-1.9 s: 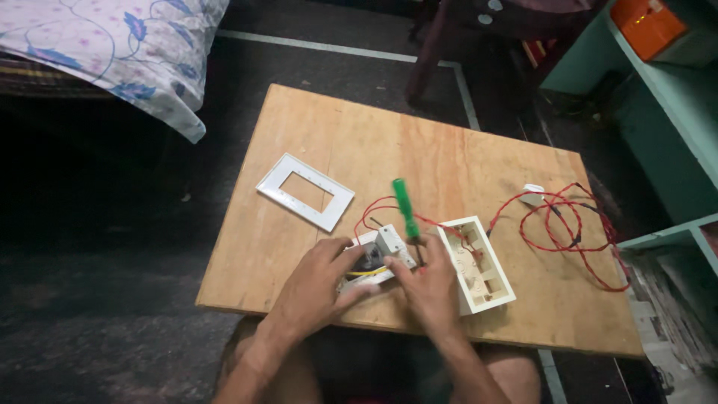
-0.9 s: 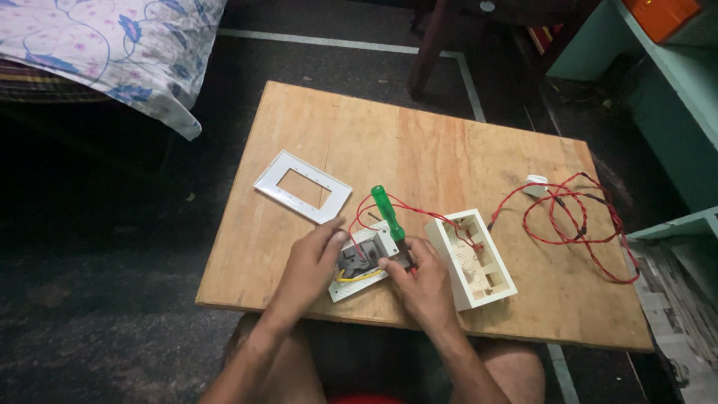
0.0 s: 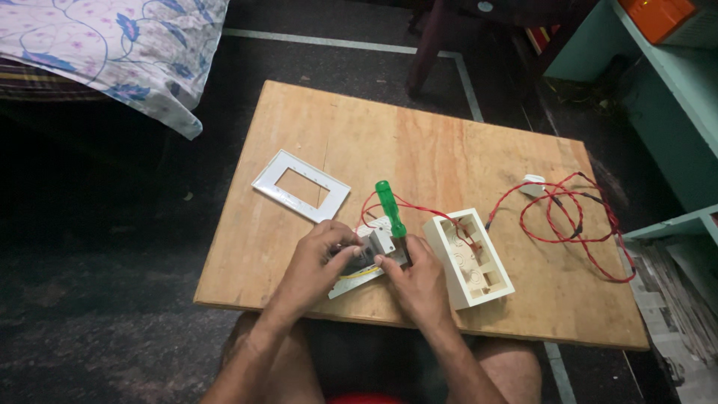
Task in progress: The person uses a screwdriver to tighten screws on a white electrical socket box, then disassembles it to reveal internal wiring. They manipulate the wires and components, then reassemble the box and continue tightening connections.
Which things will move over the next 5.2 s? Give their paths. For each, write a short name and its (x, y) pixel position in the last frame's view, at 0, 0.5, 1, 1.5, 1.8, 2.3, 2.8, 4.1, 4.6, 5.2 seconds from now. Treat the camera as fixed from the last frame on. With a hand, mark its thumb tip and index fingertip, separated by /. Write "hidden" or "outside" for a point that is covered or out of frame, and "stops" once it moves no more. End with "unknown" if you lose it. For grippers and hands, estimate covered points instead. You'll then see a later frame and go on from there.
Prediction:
green-handled screwdriver: (399, 232) (394, 232) (394, 231) (443, 232) (617, 238) (617, 261) (605, 221) (551, 229) stops
cream electrical mounting box: (472, 258) (472, 258) (472, 258) (472, 258) (472, 258) (472, 258) (472, 258) (449, 251) (447, 258) (447, 261)
left hand: (356, 252)/(356, 247) (352, 255)/(351, 250) (352, 253)/(351, 248) (324, 234)/(327, 225) (417, 286)/(416, 271) (478, 280)/(476, 284) (424, 188)/(409, 199) (447, 247)/(421, 221) (441, 257)/(418, 226) (440, 254)/(427, 235)
right hand: (379, 258)/(392, 245) (377, 256)/(389, 238) (377, 255)/(389, 241) (430, 248)/(426, 241) (554, 256)/(546, 245) (543, 269)/(543, 254) (517, 232)/(514, 218) (486, 254)/(484, 237) (484, 260)/(461, 258) (502, 263)/(482, 248)

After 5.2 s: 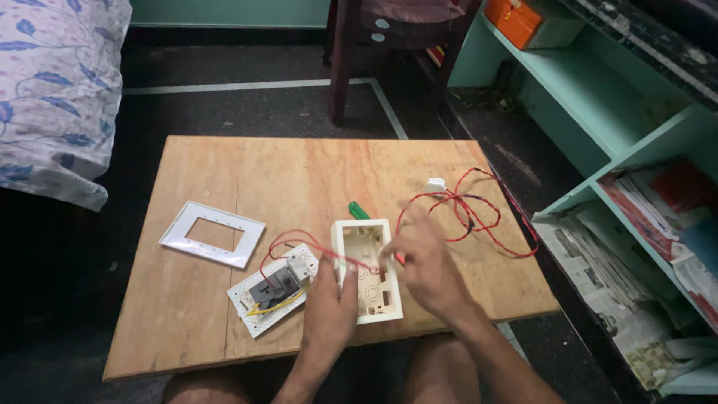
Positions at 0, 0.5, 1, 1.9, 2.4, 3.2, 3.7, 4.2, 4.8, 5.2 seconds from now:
white socket plate with wiring: (275, 290) (275, 290) (275, 290) (275, 290) (275, 290) (275, 290) (275, 290) (275, 290) (288, 293) (238, 255)
cream electrical mounting box: (367, 270) (373, 283) (367, 285) (363, 267) (365, 276) (372, 270) (372, 259) (393, 267) (383, 268) (350, 280)
left hand: (351, 266)/(340, 251) (356, 272)/(345, 264) (342, 266)/(347, 268) (339, 269)/(333, 243) (338, 272)/(333, 247) (342, 271)/(335, 243) (342, 267)/(333, 235) (314, 281)/(311, 271) (247, 294)/(236, 291) (198, 270)/(187, 269)
right hand: (404, 261)/(384, 252) (373, 244)/(373, 231) (385, 235)/(379, 218) (347, 342)/(348, 288) (397, 263)/(408, 254) (399, 262)/(399, 250) (417, 265)/(418, 262) (403, 285)/(404, 262) (396, 288)/(397, 266) (365, 296)/(373, 262)

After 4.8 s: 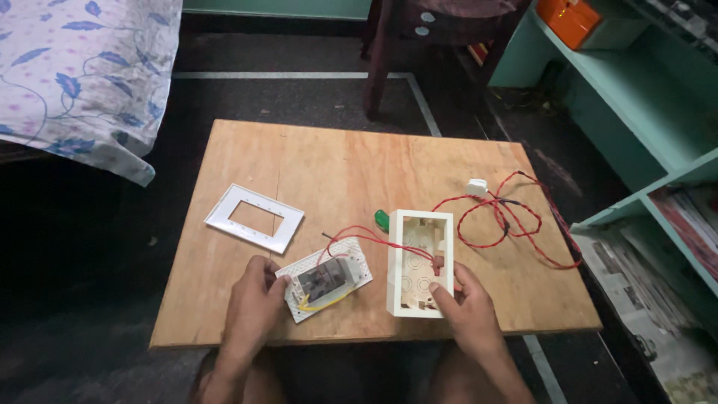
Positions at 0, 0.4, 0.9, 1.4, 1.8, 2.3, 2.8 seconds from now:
green-handled screwdriver: (384, 222) (384, 222) (425, 257) (470, 231) (405, 179) (407, 188) (407, 188)
white socket plate with wiring: (324, 278) (286, 237) (300, 209) (316, 195) (329, 195) (347, 196) (394, 257)
cream electrical mounting box: (422, 264) (388, 273) (386, 271) (386, 271) (386, 271) (386, 271) (398, 285)
left hand: (285, 275)/(274, 271) (246, 247)/(236, 246) (262, 229)/(245, 218) (277, 220)/(263, 208) (293, 220)/(280, 209) (312, 221)/(302, 211) (385, 305)/(391, 289)
right hand: (434, 286)/(436, 263) (402, 290)/(412, 257) (441, 292)/(448, 275) (487, 264)/(484, 249) (422, 196)/(413, 185) (431, 273)/(410, 250) (416, 277)/(415, 257)

